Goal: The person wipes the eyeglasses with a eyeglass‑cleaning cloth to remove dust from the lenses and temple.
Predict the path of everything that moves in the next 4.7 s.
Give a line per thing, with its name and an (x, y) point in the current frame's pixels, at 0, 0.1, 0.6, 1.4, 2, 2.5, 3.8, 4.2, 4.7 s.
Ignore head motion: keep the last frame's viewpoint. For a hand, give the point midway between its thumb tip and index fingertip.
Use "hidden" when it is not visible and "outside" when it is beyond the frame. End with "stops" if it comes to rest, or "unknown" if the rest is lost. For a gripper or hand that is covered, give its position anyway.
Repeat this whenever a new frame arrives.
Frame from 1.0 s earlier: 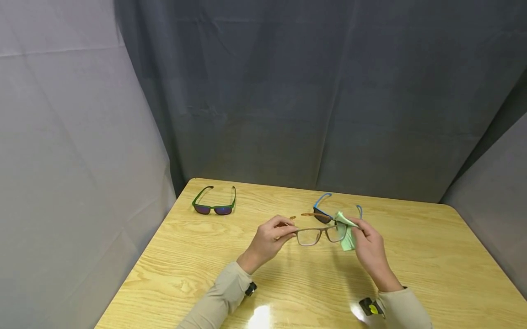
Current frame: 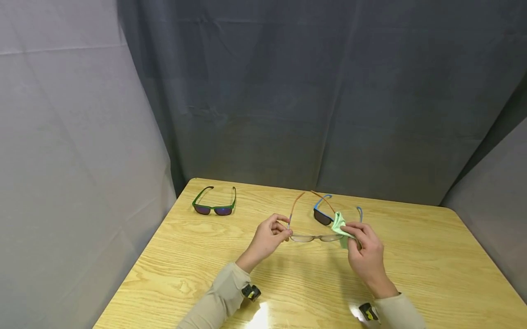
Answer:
light green cleaning cloth: (340, 227) (340, 225) (337, 221) (339, 224) (330, 228) (329, 226) (329, 230) (329, 224) (330, 226)
left hand: (298, 224) (298, 224) (299, 233) (300, 232) (305, 232) stops
right hand: (353, 229) (351, 229) (349, 225) (347, 229) (335, 235) stops

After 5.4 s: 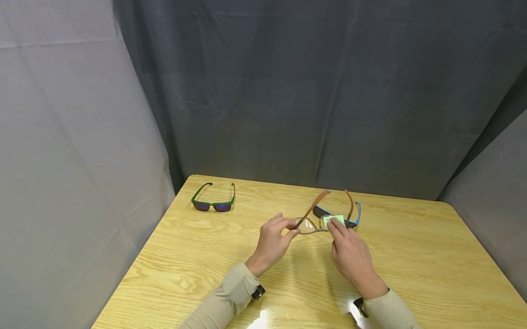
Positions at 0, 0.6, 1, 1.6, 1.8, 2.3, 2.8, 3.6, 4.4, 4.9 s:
light green cleaning cloth: (332, 221) (333, 220) (329, 219) (320, 219) (319, 219) (318, 218) (317, 221) (313, 223) stops
right hand: (338, 228) (337, 225) (333, 224) (324, 227) (323, 230) (326, 228) (323, 230) stops

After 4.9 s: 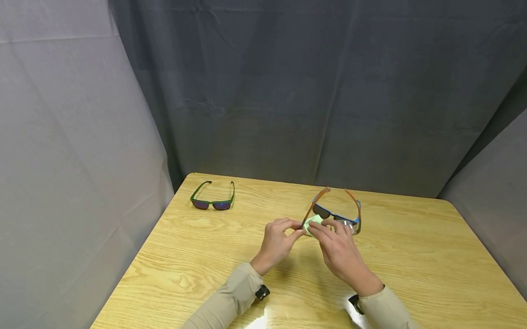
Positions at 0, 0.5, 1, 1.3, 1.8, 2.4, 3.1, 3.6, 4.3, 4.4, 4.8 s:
brown-framed clear eyeglasses: (328, 224) (325, 224) (318, 222) (312, 216) (305, 217) (313, 225) (318, 228) stops
light green cleaning cloth: (313, 224) (310, 225) (312, 233) (326, 234) (346, 230) (347, 222) (341, 228) (336, 229) stops
left hand: (312, 227) (310, 225) (304, 223) (297, 219) (291, 219) (298, 225) (303, 228) stops
right hand: (320, 230) (318, 234) (322, 239) (336, 234) (356, 229) (357, 224) (345, 227) stops

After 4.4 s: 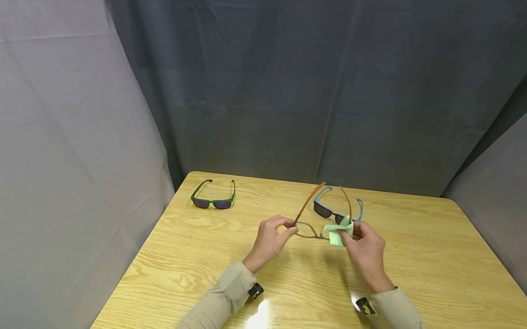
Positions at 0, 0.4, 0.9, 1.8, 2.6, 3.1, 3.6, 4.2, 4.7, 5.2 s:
brown-framed clear eyeglasses: (320, 229) (320, 229) (319, 232) (319, 236) (319, 238) (319, 238) (319, 239) (316, 243) (314, 242) (307, 242)
light green cleaning cloth: (338, 231) (340, 231) (341, 230) (347, 225) (352, 220) (354, 218) (356, 216) (363, 213) (364, 212) (371, 212)
left hand: (304, 226) (304, 225) (304, 229) (304, 234) (304, 236) (304, 237) (304, 238) (303, 238) (301, 236) (296, 230)
right hand: (349, 227) (350, 227) (352, 226) (358, 219) (362, 215) (365, 212) (368, 209) (374, 206) (375, 205) (382, 204)

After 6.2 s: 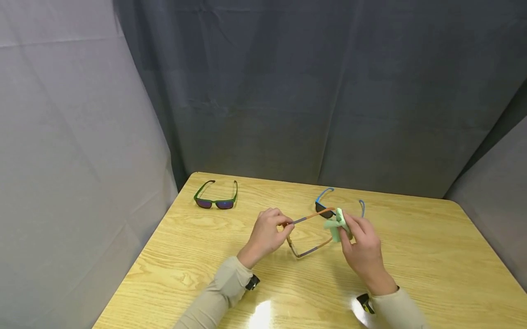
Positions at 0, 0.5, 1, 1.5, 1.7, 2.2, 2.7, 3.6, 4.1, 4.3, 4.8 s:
brown-framed clear eyeglasses: (296, 239) (295, 243) (296, 245) (296, 247) (296, 249) (297, 253) stops
light green cleaning cloth: (337, 225) (320, 225) (311, 226) (309, 231) (310, 230) (310, 233) (310, 233) (312, 233) (314, 234) (314, 234) (317, 236)
left hand: (301, 223) (303, 226) (308, 229) (308, 230) (309, 232) (311, 235) (311, 235) (309, 236) (307, 235) stops
right hand: (345, 217) (326, 223) (319, 226) (315, 228) (316, 229) (317, 232) (318, 231) (319, 232) stops

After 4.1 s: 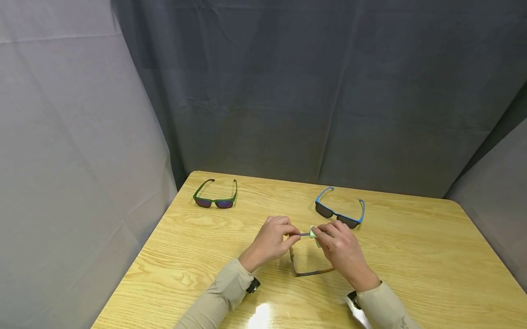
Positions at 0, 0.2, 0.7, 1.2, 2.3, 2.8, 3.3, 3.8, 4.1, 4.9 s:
brown-framed clear eyeglasses: (296, 255) (296, 255) (295, 256) (294, 257) (294, 257) (293, 257) (291, 257) (289, 255) (281, 248) (268, 231)
light green cleaning cloth: (314, 234) (314, 234) (318, 236) (320, 237) (324, 236) (327, 235) (329, 235) (335, 233) (348, 228) (355, 239)
left hand: (307, 235) (307, 236) (305, 235) (304, 236) (302, 234) (301, 234) (298, 234) (293, 231) (281, 224) (257, 212)
right hand: (319, 230) (319, 231) (323, 231) (325, 232) (331, 230) (332, 230) (335, 228) (341, 225) (356, 219) (363, 231)

